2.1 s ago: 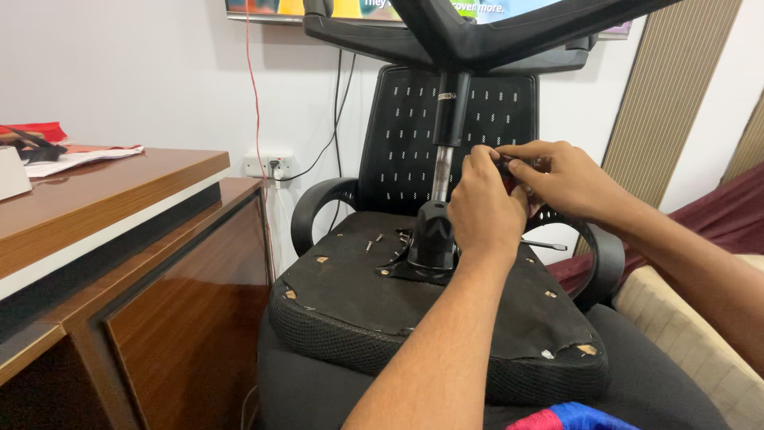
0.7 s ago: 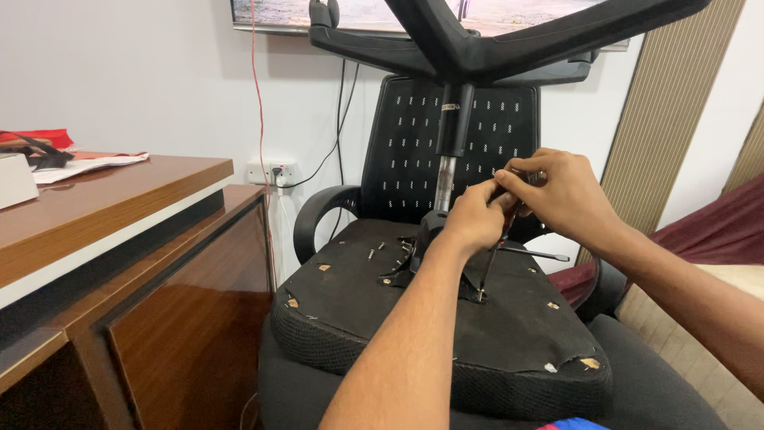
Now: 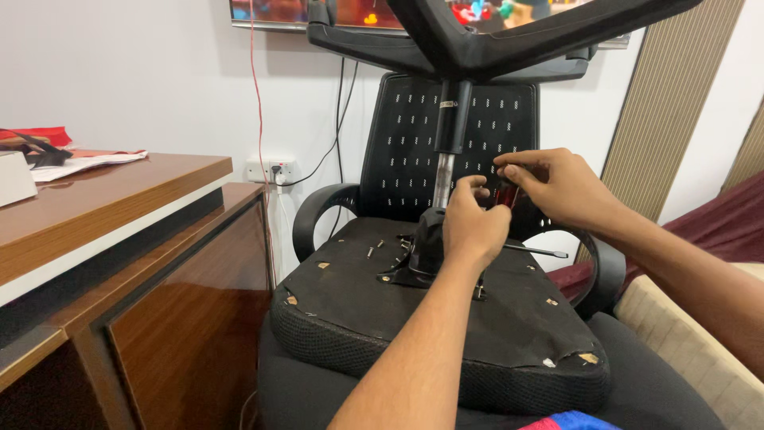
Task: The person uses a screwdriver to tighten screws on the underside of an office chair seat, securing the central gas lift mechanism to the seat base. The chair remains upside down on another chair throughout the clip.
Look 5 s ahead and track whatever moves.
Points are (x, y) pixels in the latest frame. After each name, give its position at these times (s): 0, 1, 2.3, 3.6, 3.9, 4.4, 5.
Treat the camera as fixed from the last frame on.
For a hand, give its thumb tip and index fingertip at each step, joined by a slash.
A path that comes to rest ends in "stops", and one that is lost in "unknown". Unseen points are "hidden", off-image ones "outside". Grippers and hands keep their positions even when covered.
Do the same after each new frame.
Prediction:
red and black handled screwdriver: (504, 201) (496, 189) (501, 200) (502, 190) (498, 196) (499, 180) (507, 192)
left hand: (499, 207)/(480, 182) (508, 182)/(492, 171) (514, 208)/(486, 180) (511, 188)/(499, 172) (516, 199)/(490, 190) (506, 181)/(494, 175) (513, 188)/(508, 173)

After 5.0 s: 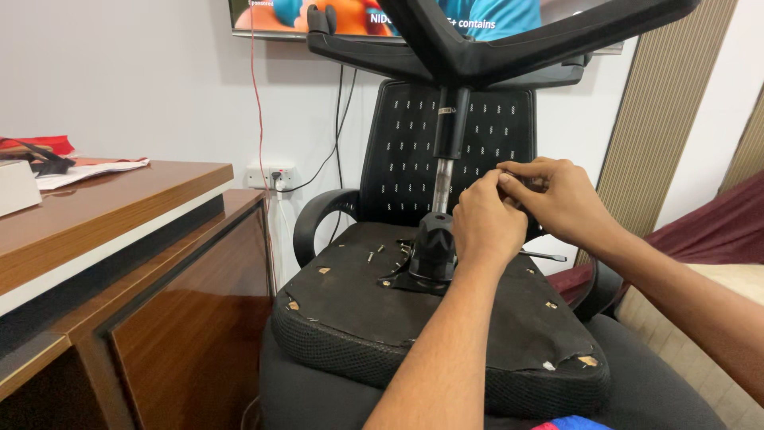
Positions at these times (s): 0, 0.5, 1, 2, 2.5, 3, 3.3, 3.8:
red and black handled screwdriver: (506, 198) (506, 195) (508, 197) (510, 208) (505, 201) (502, 215) (497, 200) (534, 264)
left hand: (512, 195)/(507, 180) (517, 187)/(494, 192) (517, 199)/(502, 197) (523, 213)/(507, 194) (516, 204)/(506, 206) (506, 209)/(504, 201) (491, 177)/(491, 177) (485, 274)/(474, 267)
right hand: (504, 183)/(504, 168) (511, 179)/(502, 163) (511, 181)/(505, 170) (525, 179)/(510, 174) (511, 184)/(502, 175) (503, 186)/(506, 175) (506, 216)/(501, 198) (546, 283)/(550, 292)

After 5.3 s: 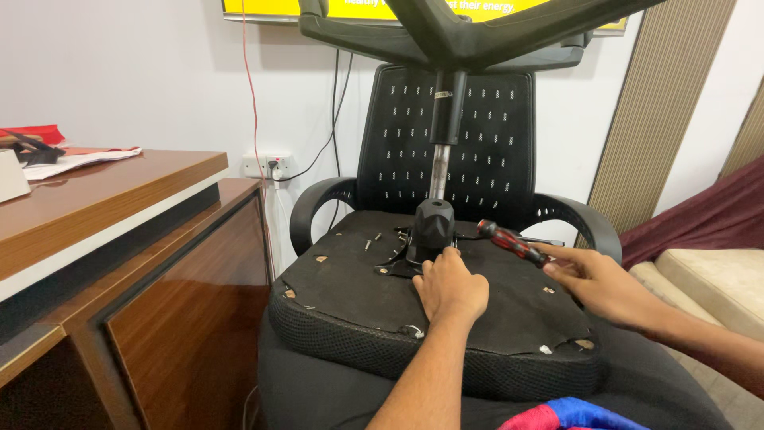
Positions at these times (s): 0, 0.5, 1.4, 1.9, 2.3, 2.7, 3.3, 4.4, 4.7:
red and black handled screwdriver: (526, 251) (520, 270) (516, 283) (515, 276) (521, 268) (516, 288) (531, 261) (524, 261) (517, 281)
left hand: (467, 280)/(455, 255) (469, 283)/(455, 260) (466, 278)/(452, 254) (467, 280)/(452, 256) (468, 283)/(453, 258) (468, 283)/(453, 260) (477, 290)/(473, 279) (466, 281)/(461, 278) (464, 285)/(465, 284)
right hand: (544, 270)/(532, 247) (537, 283)/(526, 262) (536, 297)/(523, 271) (539, 291)/(522, 269) (540, 282)/(530, 263) (535, 299)/(523, 282) (550, 269)/(553, 288) (526, 274)/(519, 241) (522, 293)/(511, 266)

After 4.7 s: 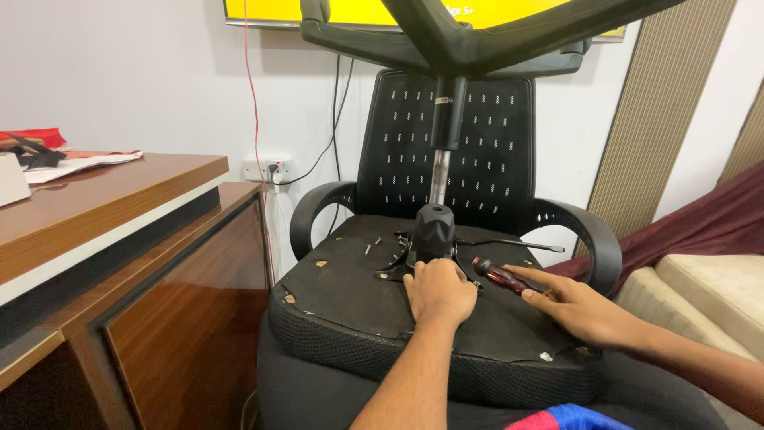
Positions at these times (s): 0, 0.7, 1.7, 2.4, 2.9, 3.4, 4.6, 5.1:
red and black handled screwdriver: (516, 283) (518, 289) (515, 282) (516, 290) (516, 291) (516, 291) (532, 283) (524, 287)
right hand: (522, 294)/(510, 267) (522, 293)/(514, 277) (521, 290)/(512, 269) (520, 298)/(512, 284) (521, 299)/(514, 284) (521, 300)/(514, 285) (527, 299)/(531, 300) (538, 294)/(533, 300)

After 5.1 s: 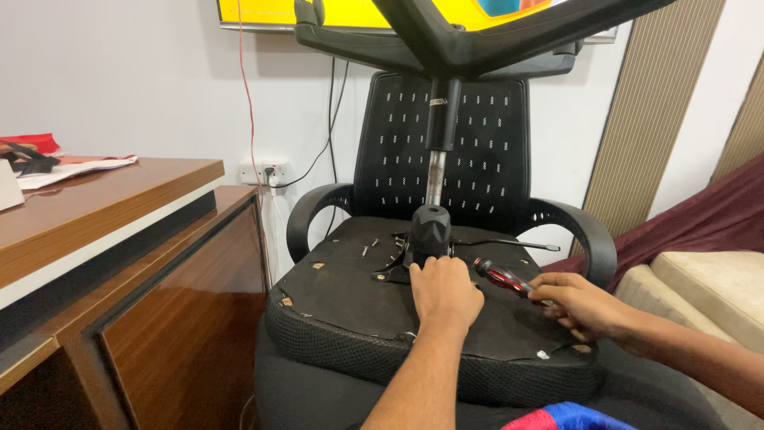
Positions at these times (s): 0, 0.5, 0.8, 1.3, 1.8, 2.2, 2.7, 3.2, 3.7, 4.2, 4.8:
red and black handled screwdriver: (521, 287) (518, 277) (518, 265) (510, 282) (511, 289) (511, 289) (523, 258) (517, 265) (509, 290) (508, 291) (530, 231)
right hand: (534, 294)/(529, 300) (526, 287)/(524, 283) (525, 277)/(519, 252) (520, 291)/(510, 268) (521, 298)/(512, 276) (511, 293)/(495, 267) (533, 270)/(530, 245) (527, 277)/(521, 250) (521, 297)/(510, 276) (523, 299)/(514, 279) (520, 229)/(511, 238)

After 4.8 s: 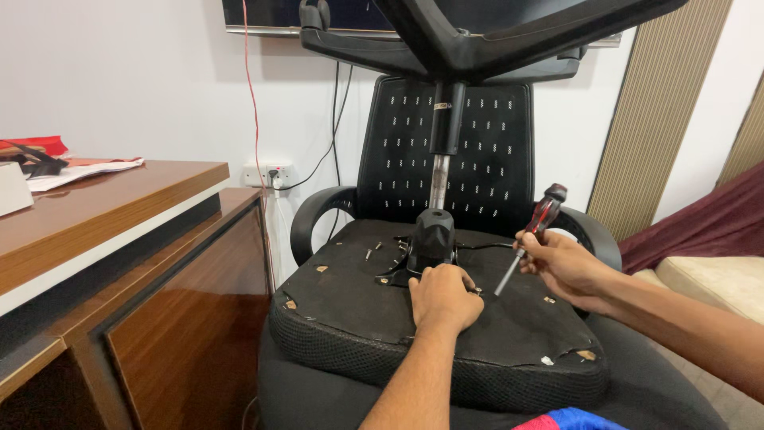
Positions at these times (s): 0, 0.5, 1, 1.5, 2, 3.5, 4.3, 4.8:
red and black handled screwdriver: (532, 234) (521, 229) (509, 230) (499, 226) (498, 230) (507, 232) (493, 231) (503, 199)
left hand: (473, 298)/(472, 295) (469, 297)/(473, 295) (471, 295)/(473, 293) (468, 278)/(474, 283) (468, 294)/(478, 286) (481, 291)/(477, 285) (505, 258)/(480, 249) (517, 207)/(494, 177)
right hand: (523, 232)/(513, 242) (514, 225)/(515, 224) (499, 230)/(542, 176) (514, 189)/(505, 169) (507, 194)/(498, 175) (520, 199)/(511, 183) (510, 188)/(486, 166) (505, 191)/(490, 170)

